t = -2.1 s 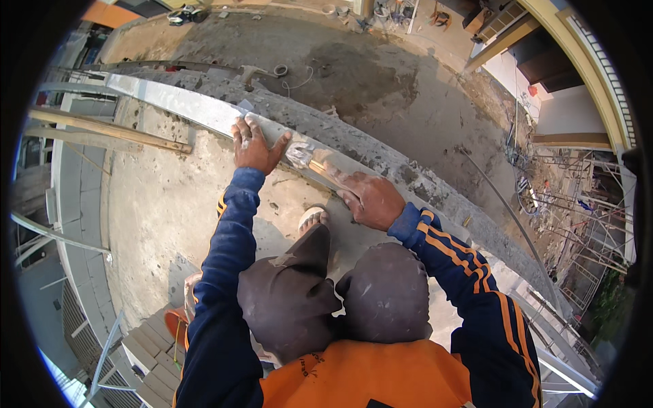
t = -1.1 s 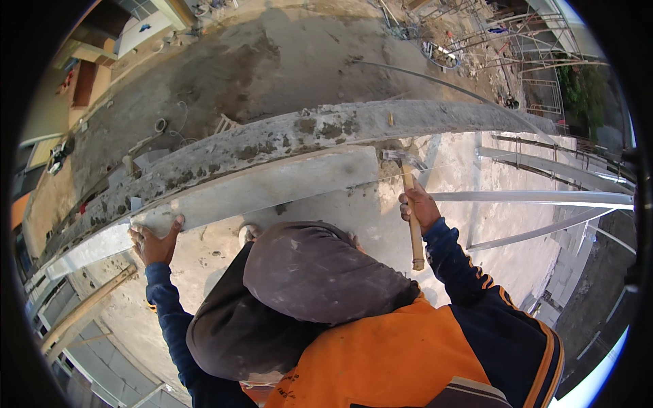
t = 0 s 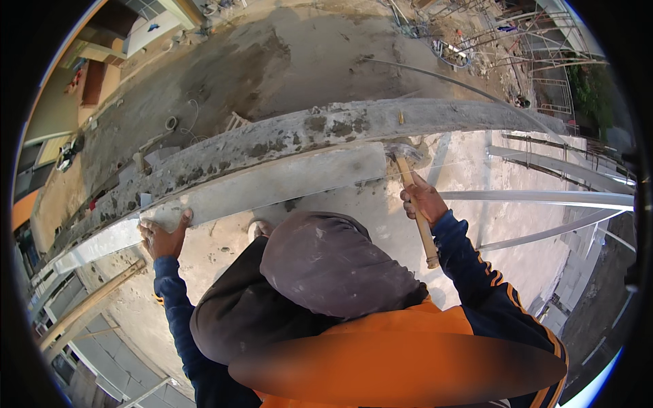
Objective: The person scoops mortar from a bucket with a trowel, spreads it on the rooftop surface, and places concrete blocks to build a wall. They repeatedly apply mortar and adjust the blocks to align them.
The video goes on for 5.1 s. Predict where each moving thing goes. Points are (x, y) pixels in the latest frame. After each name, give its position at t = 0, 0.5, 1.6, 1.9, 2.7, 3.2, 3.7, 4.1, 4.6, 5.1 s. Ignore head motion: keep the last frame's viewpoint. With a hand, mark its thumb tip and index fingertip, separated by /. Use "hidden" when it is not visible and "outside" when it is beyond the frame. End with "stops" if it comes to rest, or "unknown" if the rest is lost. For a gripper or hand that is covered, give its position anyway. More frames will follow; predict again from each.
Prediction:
claw hammer with wooden handle: (412, 192) (391, 223) (344, 217) (411, 236) (418, 203) (417, 207) (410, 229) (411, 235) (400, 237) (397, 235)
right hand: (406, 186)/(400, 176) (402, 239)/(384, 210) (354, 229)/(329, 212) (408, 240)/(403, 219) (413, 198)/(411, 178) (413, 199)/(411, 180) (402, 229)/(407, 211) (403, 239)/(405, 227) (403, 247)/(406, 237) (377, 260)/(375, 259)

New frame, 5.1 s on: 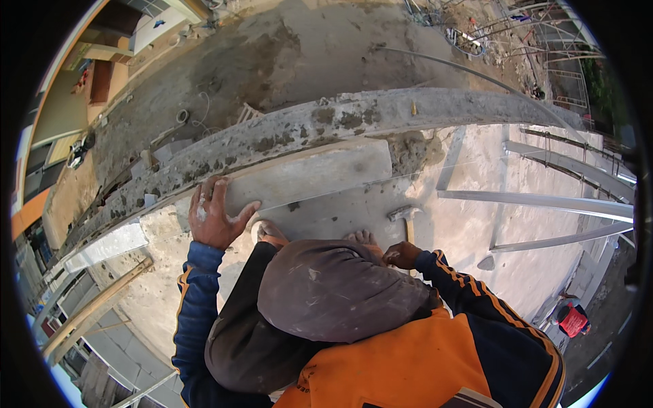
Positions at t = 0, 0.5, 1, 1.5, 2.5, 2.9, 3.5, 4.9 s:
pink mortar bucket with yellow handle: hidden hidden hidden hidden (292, 387) (292, 387) (263, 349) outside
pointed metal trowel: hidden hidden hidden hidden hidden (264, 339) (264, 339) outside
left hand: (256, 204)/(228, 181) (262, 217)/(234, 182) (201, 281)/(207, 269) (210, 302)/(203, 279) (147, 369)/(168, 333) (88, 293)/(96, 257) (231, 380)/(249, 329) outside
right hand: (385, 260)/(383, 259) (379, 262)/(374, 254) (373, 263)/(370, 254) (357, 265)/(352, 253) (287, 390)/(285, 382) (238, 373)/(234, 365) (243, 305)/(239, 304) outside

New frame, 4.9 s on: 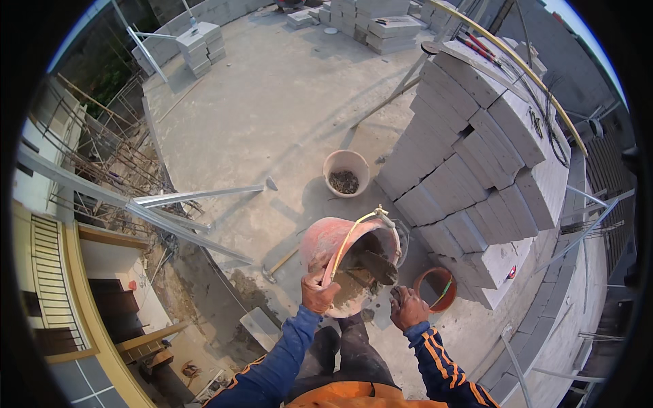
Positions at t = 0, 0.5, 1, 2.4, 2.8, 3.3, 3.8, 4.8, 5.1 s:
pink mortar bucket with yellow handle: (350, 265) (219, 342) (205, 384) (227, 380) (246, 373) (257, 376) (255, 378) (259, 376) (246, 390)
pointed metal trowel: (382, 271) (245, 308) (220, 353) (251, 357) (255, 347) (256, 337) (251, 353) (273, 362) (260, 363)
left hand: (335, 284)/(329, 285) (218, 356)/(212, 354) (214, 397)/(208, 394) (246, 393)/(235, 391) (273, 390)/(266, 393) (273, 388)/(273, 391) (277, 389)/(277, 391) (290, 389)/(277, 391) (274, 404)/(271, 407)
right hand: (394, 302)/(400, 291) (277, 323)/(274, 307) (248, 358)/(240, 347) (265, 336)/(257, 331) (283, 332)/(275, 331) (264, 319)/(259, 319) (256, 338)/(244, 338) (274, 344)/(270, 340) (252, 341)/(243, 338)

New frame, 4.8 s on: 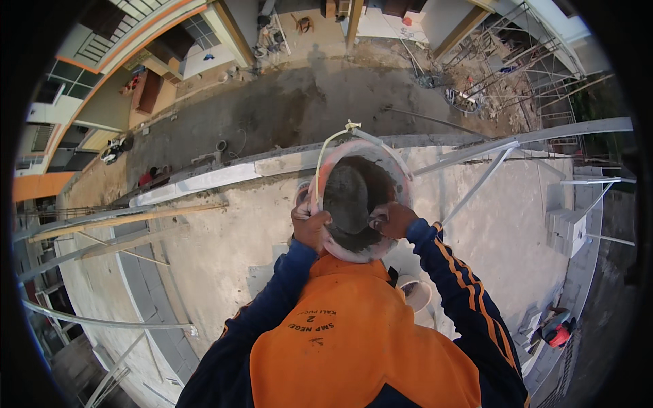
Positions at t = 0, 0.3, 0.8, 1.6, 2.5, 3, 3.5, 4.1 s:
pink mortar bucket with yellow handle: (357, 199) (352, 179) (313, 126) (261, 195) (281, 173) (287, 175) (268, 200) (247, 240)
pointed metal trowel: (352, 204) (358, 193) (420, 185) (384, 206) (396, 209) (376, 308) (397, 269) (388, 202)
left hand: (326, 212)/(327, 194) (315, 183)/(312, 176) (273, 138)/(268, 134) (228, 215)/(226, 214) (242, 190)/(240, 185) (263, 198)/(256, 187) (265, 228)/(255, 223) (258, 260)/(251, 265)
right hand: (373, 226)/(372, 217) (383, 206)/(388, 197) (421, 217)/(428, 211) (388, 211)/(394, 218) (399, 225)/(407, 227) (367, 314)/(365, 319) (395, 284)/(392, 287) (395, 218)/(398, 218)

